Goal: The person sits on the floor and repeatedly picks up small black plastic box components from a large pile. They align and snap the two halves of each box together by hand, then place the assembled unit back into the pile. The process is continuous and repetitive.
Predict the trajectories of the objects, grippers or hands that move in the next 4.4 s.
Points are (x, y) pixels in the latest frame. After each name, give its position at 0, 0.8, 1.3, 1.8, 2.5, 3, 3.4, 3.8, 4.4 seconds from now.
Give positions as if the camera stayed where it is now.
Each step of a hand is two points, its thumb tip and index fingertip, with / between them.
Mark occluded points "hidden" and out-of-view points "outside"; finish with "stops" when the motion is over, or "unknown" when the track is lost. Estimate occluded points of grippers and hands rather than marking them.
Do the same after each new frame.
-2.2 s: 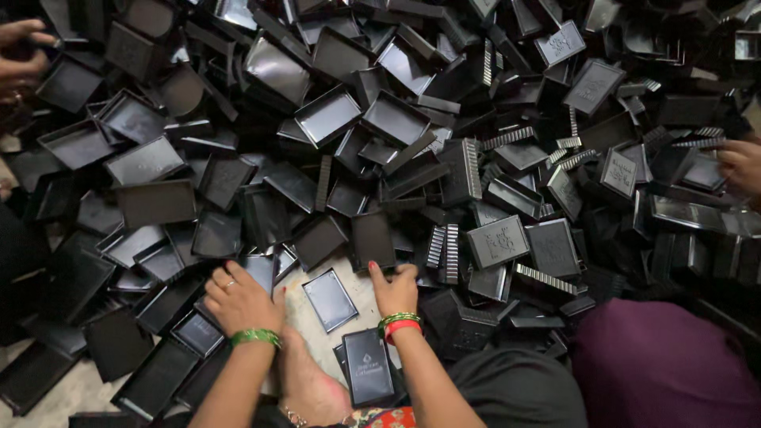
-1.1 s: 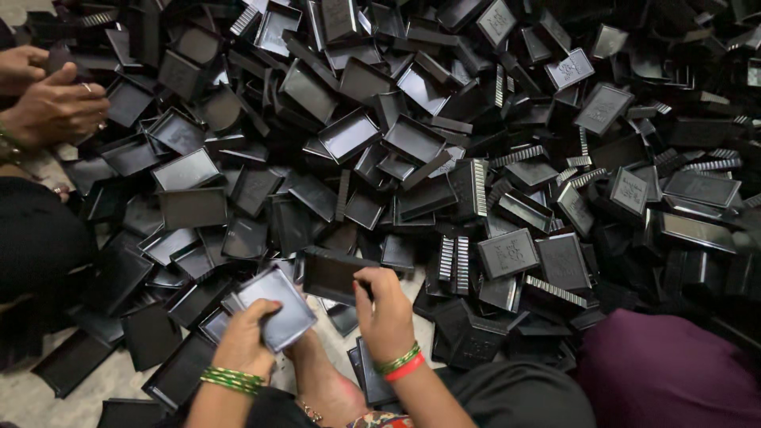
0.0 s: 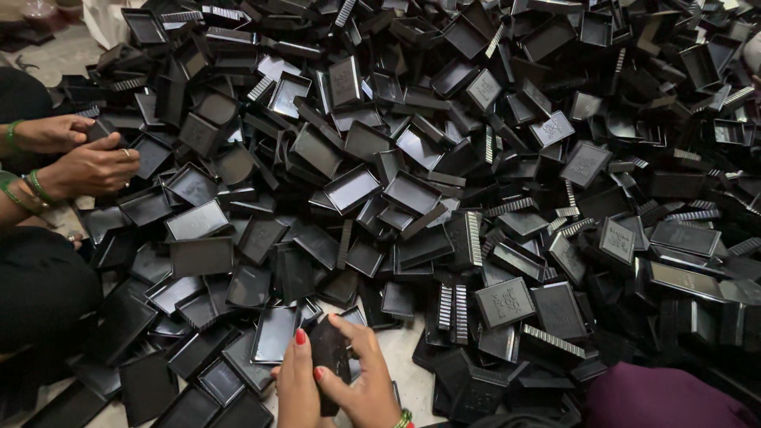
black plastic box lid: (329, 360) (324, 361) (362, 405) outside outside outside outside outside hidden
black plastic box lid: hidden hidden hidden hidden (373, 307) (334, 377) (343, 373) (335, 373) (395, 420)
black plastic box tray: (276, 334) (276, 334) (276, 334) (276, 334) (271, 385) (295, 379) (330, 381) hidden hidden
left hand: (298, 338)/(318, 335) (322, 343)/(324, 334) (350, 368)/(338, 375) (351, 351)/(338, 324) (271, 376)/(253, 363) (300, 382)/(298, 358) (337, 385)/(331, 357) (329, 357)/(322, 363) (391, 400)/(364, 407)
right hand: (319, 372)/(330, 319) (322, 373)/(331, 319) (382, 379)/(388, 385) (373, 343)/(395, 335) (385, 329)/(395, 328) (360, 369)/(359, 320) (348, 344)/(339, 320) (356, 338)/(336, 324) (395, 385)/(388, 382)

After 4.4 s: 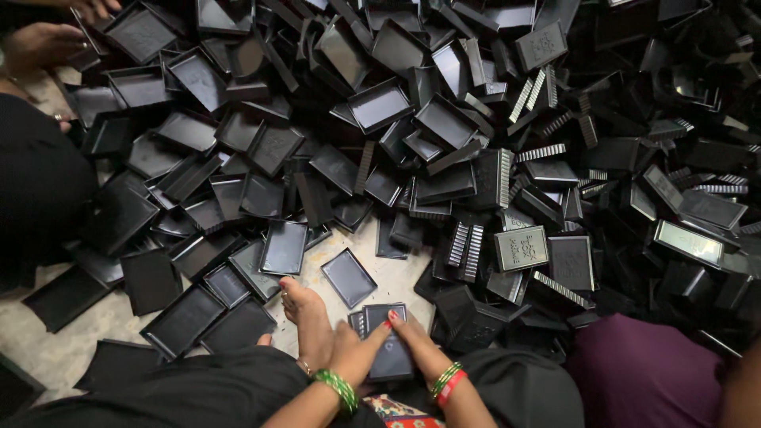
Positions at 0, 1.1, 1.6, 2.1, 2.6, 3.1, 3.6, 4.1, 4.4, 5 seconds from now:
black plastic box lid: hidden (277, 247) (285, 244) (323, 218) (362, 342) (333, 369) (355, 289) (354, 296) (339, 309) (380, 334)
black plastic box tray: hidden hidden hidden hidden hidden (269, 268) (246, 279) (307, 305) hidden hidden
right hand: (394, 311)/(386, 308) (263, 236)/(254, 256) (264, 228)/(300, 212) (320, 219)/(330, 220) (391, 334)/(367, 328) (347, 366)/(311, 317) (338, 289)/(337, 250) (324, 301)/(338, 260) (315, 315)/(321, 271) (374, 297)/(387, 312)

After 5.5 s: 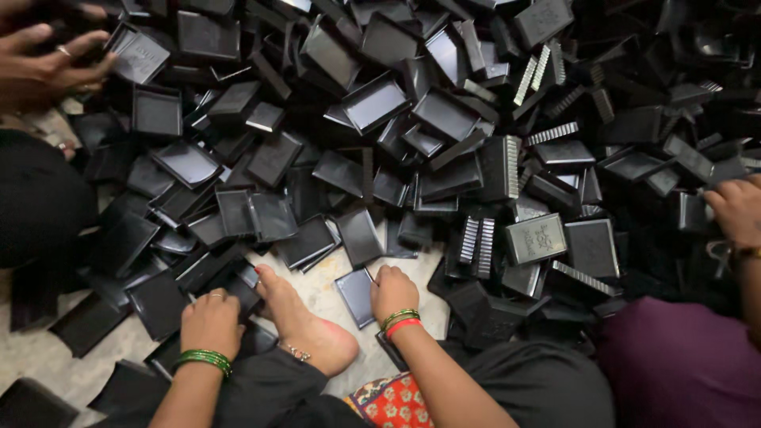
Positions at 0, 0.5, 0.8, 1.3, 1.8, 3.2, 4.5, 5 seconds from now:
black plastic box tray: (357, 296) (329, 280) (326, 294) hidden hidden hidden hidden hidden
black plastic box lid: (238, 291) (317, 326) (345, 319) (342, 312) (335, 319) (378, 330) stops
black ribbed plastic box: hidden hidden hidden hidden hidden (239, 274) (341, 311) (347, 316)
left hand: (245, 322)/(234, 299) (285, 295)/(292, 272) (338, 304)/(316, 282) (324, 298)/(304, 274) (313, 307)/(279, 279) (254, 274)/(241, 257) (328, 310)/(331, 294) (335, 313)/(346, 304)
right hand: (363, 274)/(379, 267) (332, 281)/(328, 262) (330, 305)/(332, 284) (335, 295)/(333, 262) (321, 306)/(327, 270) (341, 267)/(362, 251) (353, 292)/(345, 260) (350, 289)/(349, 258)

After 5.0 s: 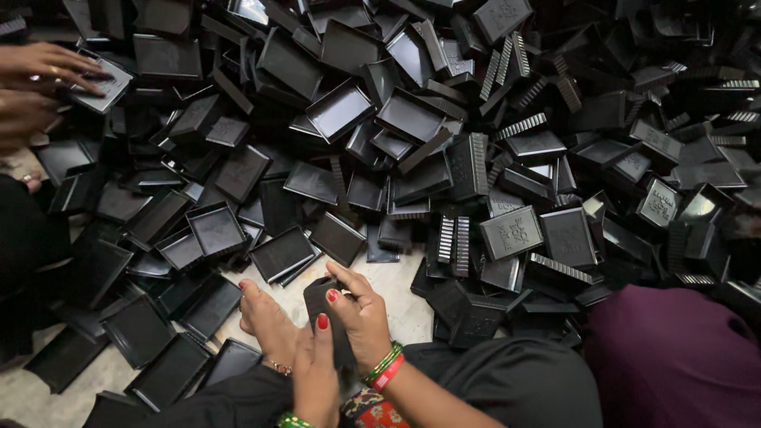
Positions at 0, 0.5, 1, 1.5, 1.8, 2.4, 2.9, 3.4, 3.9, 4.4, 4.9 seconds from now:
black ribbed plastic box: (329, 323) (327, 327) (323, 327) (324, 326) (324, 317) (363, 341) (380, 349) stops
black embossed box lid: (511, 232) (511, 232) (511, 232) (511, 232) (511, 232) (511, 232) (511, 220) (520, 228) (444, 226) (389, 250) (394, 242)
black plastic box tray: hidden hidden hidden hidden hidden hidden hidden hidden (278, 250) (255, 249) (297, 262)
left hand: (320, 322)/(331, 311) (327, 324)/(335, 320) (316, 325)/(317, 319) (321, 330)/(320, 313) (322, 324)/(324, 304) (359, 335)/(354, 350) (235, 313)/(199, 281) (288, 282)/(278, 272) (294, 261)/(282, 261) (266, 254)/(254, 247) (300, 261)/(296, 254)
right hand: (330, 296)/(328, 266) (327, 296)/(318, 278) (323, 301)/(315, 280) (325, 303)/(323, 275) (328, 306)/(329, 275) (367, 297)/(381, 299) (479, 222)/(522, 198) (544, 222)/(536, 198) (476, 227)/(457, 188) (431, 227)/(391, 209) (403, 229)/(400, 196)

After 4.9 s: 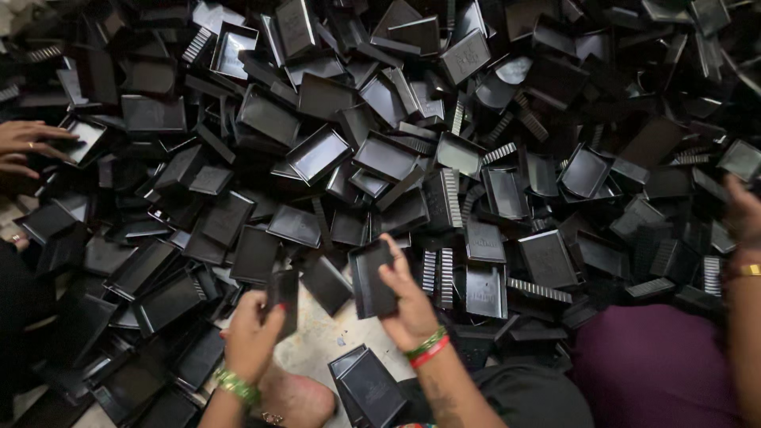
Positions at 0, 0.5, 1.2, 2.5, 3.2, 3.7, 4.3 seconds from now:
black embossed box lid: (373, 279) (318, 325) (314, 305) (328, 324) (323, 349) (371, 385) (361, 393)
black plastic box tray: (283, 303) (302, 325) (301, 309) (314, 325) hidden hidden hidden
left hand: (285, 302)/(282, 295) (320, 324)/(285, 302) (322, 334)/(301, 292) (318, 338)/(304, 299) (314, 320)/(296, 333) (351, 354)/(329, 364) (324, 315)/(307, 271)
right hand: (384, 264)/(380, 231) (326, 311)/(315, 283) (327, 310)/(320, 278) (336, 307)/(325, 276) (332, 326)/(331, 316) (371, 346)/(394, 342) (353, 276)/(377, 251)

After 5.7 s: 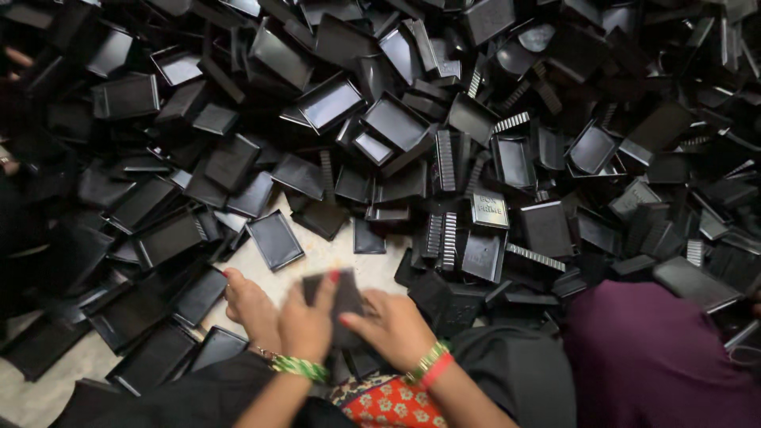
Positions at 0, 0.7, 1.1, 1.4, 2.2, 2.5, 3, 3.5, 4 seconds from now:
black plastic box lid: (337, 307) (354, 342) (354, 342) (354, 342) hidden hidden hidden hidden hidden
black plastic box lid: (402, 190) (401, 189) (436, 188) (326, 282) (342, 284) (361, 335) (372, 344) stops
black plastic box tray: hidden (351, 195) (357, 205) (304, 284) hidden hidden hidden hidden hidden
black plastic box tray: hidden hidden hidden hidden hidden hidden hidden (205, 241) (352, 243)
black plastic box lid: hidden hidden hidden hidden hidden (447, 237) (447, 237) (473, 226) (381, 246)
left hand: (331, 278)/(312, 284) (400, 228)/(360, 202) (366, 229)/(331, 198) (309, 290)/(298, 256) (345, 280)/(337, 271) (353, 307)/(342, 302) (301, 224)/(239, 228) (238, 227)/(176, 233) (368, 250)/(372, 231)
right hand: (344, 322)/(351, 303) (400, 211)/(405, 198) (426, 212)/(446, 198) (330, 301)/(333, 237) (348, 264)/(345, 246) (367, 295)/(376, 286) (417, 229)/(456, 213) (456, 211)/(498, 208) (403, 218)/(399, 198)

